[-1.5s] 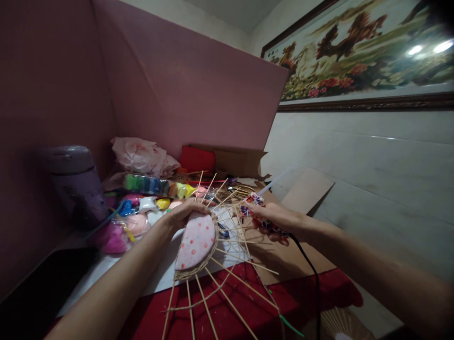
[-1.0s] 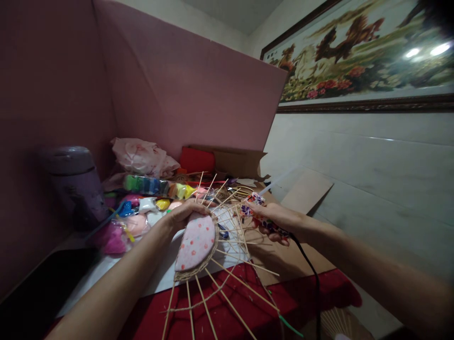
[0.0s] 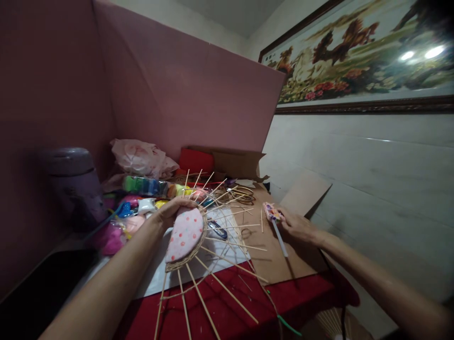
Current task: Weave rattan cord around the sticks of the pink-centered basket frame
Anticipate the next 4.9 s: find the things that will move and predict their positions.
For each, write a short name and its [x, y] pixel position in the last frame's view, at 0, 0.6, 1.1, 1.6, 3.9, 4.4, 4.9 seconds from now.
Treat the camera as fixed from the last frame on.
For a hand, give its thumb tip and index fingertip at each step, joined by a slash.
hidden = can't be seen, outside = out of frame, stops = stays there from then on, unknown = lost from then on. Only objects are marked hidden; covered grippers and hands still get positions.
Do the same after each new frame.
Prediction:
pink-centered basket frame with sticks: [187, 236] [189, 239] [191, 239] [192, 240] [194, 243] [193, 243] hidden
floral-patterned hot glue gun: [275, 215] [278, 220] [282, 226] stops
rattan cord with green tip: [257, 276] [249, 260] [248, 264] [254, 264] [249, 266] stops
left hand: [197, 207]/[201, 200] [199, 209]/[201, 204] [202, 210]/[204, 205] [203, 211]/[204, 207] [204, 214]/[210, 208] [204, 213]/[210, 209] unknown
right hand: [279, 218]/[273, 214] [248, 207]/[247, 209] [235, 213]/[234, 216] [235, 214]/[233, 214] [236, 218]/[233, 221] stops

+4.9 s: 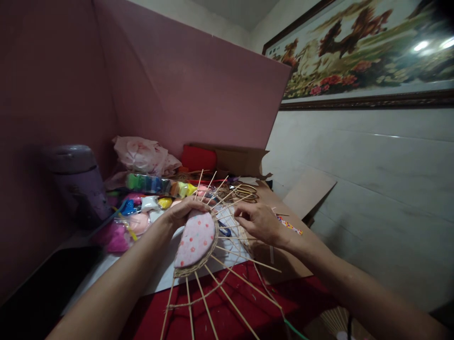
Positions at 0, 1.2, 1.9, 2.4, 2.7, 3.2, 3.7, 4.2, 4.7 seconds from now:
rattan cord with green tip: [255, 265] [260, 263] [270, 263] [279, 261] [285, 262] [281, 259] [292, 265] [295, 266] [285, 278]
right hand: [240, 217]/[237, 220] [252, 213]/[252, 212] [264, 217]/[261, 224] [268, 215]/[267, 217] [274, 208]/[273, 206] [265, 208]/[265, 209] [268, 220]/[268, 222] [274, 222]/[271, 222] [255, 240]/[253, 239]

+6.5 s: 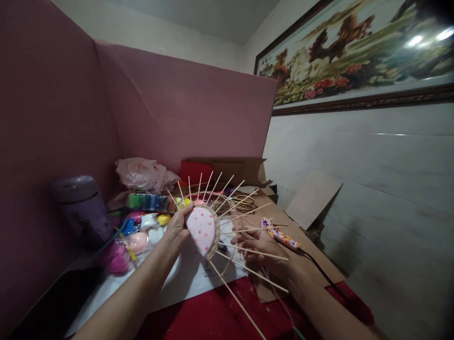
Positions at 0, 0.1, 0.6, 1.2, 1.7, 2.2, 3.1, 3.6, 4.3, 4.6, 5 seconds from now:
pink-centered basket frame with sticks: hidden [202, 230] [212, 255] [203, 254] [198, 252] [196, 249] [196, 250] [196, 251] [195, 254] stops
floral-patterned hot glue gun: [277, 234] [277, 234] [277, 234] [277, 234] [277, 234] [277, 234] [277, 234] [277, 234] [273, 229] [275, 232] [294, 211]
rattan cord with green tip: [270, 281] [272, 283] [255, 260] [243, 252] [261, 254] [262, 259] [263, 253] [265, 244] [244, 259] stops
right hand: [239, 240]/[235, 232] [234, 239]/[232, 232] [239, 242]/[236, 234] [249, 235]/[249, 241] [244, 238]/[243, 243] [241, 237]/[238, 243] [245, 232]/[248, 242] [251, 225]/[250, 232] [271, 229]/[269, 226] [279, 238]/[274, 225] [287, 215]/[289, 217]

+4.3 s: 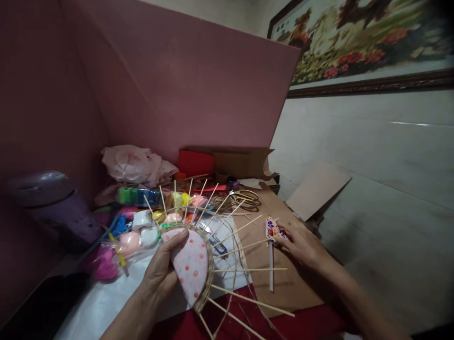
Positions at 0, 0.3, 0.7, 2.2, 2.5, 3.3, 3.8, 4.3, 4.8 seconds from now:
pink-centered basket frame with sticks: [192, 263] [192, 264] [194, 265] [198, 270] stops
floral-patterned hot glue gun: [279, 233] [280, 234] [307, 217] [265, 235] stops
left hand: [191, 235]/[189, 233] [190, 235]/[188, 232] [192, 237]/[190, 235] [197, 239]/[195, 239] stops
right hand: [277, 234]/[274, 229] [284, 242]/[279, 226] [298, 222]/[299, 222] [252, 227]/[258, 248] stops

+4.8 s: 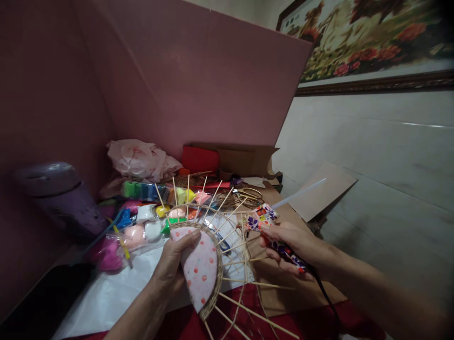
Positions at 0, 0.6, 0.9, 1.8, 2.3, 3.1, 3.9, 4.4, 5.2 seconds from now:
pink-centered basket frame with sticks: [201, 266] [201, 266] [201, 266] [175, 254] [176, 254] [182, 260] [187, 263] stops
floral-patterned hot glue gun: [272, 233] [274, 234] [274, 233] [309, 210] [273, 219] stops
rattan cord with green tip: [254, 280] [254, 280] [254, 280] [254, 280] [254, 280] [238, 282] [256, 274] stops
left hand: [201, 235]/[200, 235] [201, 236]/[199, 236] [201, 236]/[200, 236] [173, 222]/[170, 218] [175, 223]/[173, 220] [182, 226]/[181, 223] [189, 230]/[189, 229] stops
right hand: [258, 224]/[263, 245] [260, 223]/[259, 244] [261, 222]/[261, 241] [297, 204]/[297, 213] [273, 220]/[273, 217] [242, 236]/[234, 226] [238, 231]/[234, 225] [240, 237]/[233, 227] [240, 238]/[233, 228]

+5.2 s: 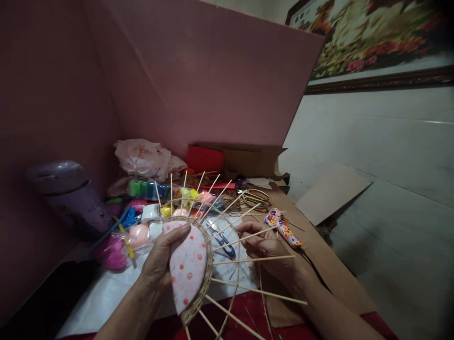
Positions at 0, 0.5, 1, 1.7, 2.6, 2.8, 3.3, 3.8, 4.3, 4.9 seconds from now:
pink-centered basket frame with sticks: [189, 265] [189, 265] [190, 266] [181, 254] stops
rattan cord with green tip: [261, 283] [260, 284] [260, 284] [272, 295] [309, 280] [308, 275] [304, 274] [304, 275] [307, 287] [296, 293]
left hand: [191, 231]/[190, 229] [192, 230]/[191, 229] [191, 231]/[191, 229] [180, 224]/[177, 220] [179, 222]/[176, 220] [178, 223]/[175, 219] [179, 222]/[176, 220] stops
right hand: [245, 242]/[238, 230] [242, 241]/[238, 232] [239, 241]/[236, 233] [258, 261]/[245, 247] [285, 234]/[284, 238] [280, 224]/[279, 229] [282, 232]/[285, 238] [278, 232]/[282, 240] [297, 250]/[296, 255] [265, 258]/[270, 263]

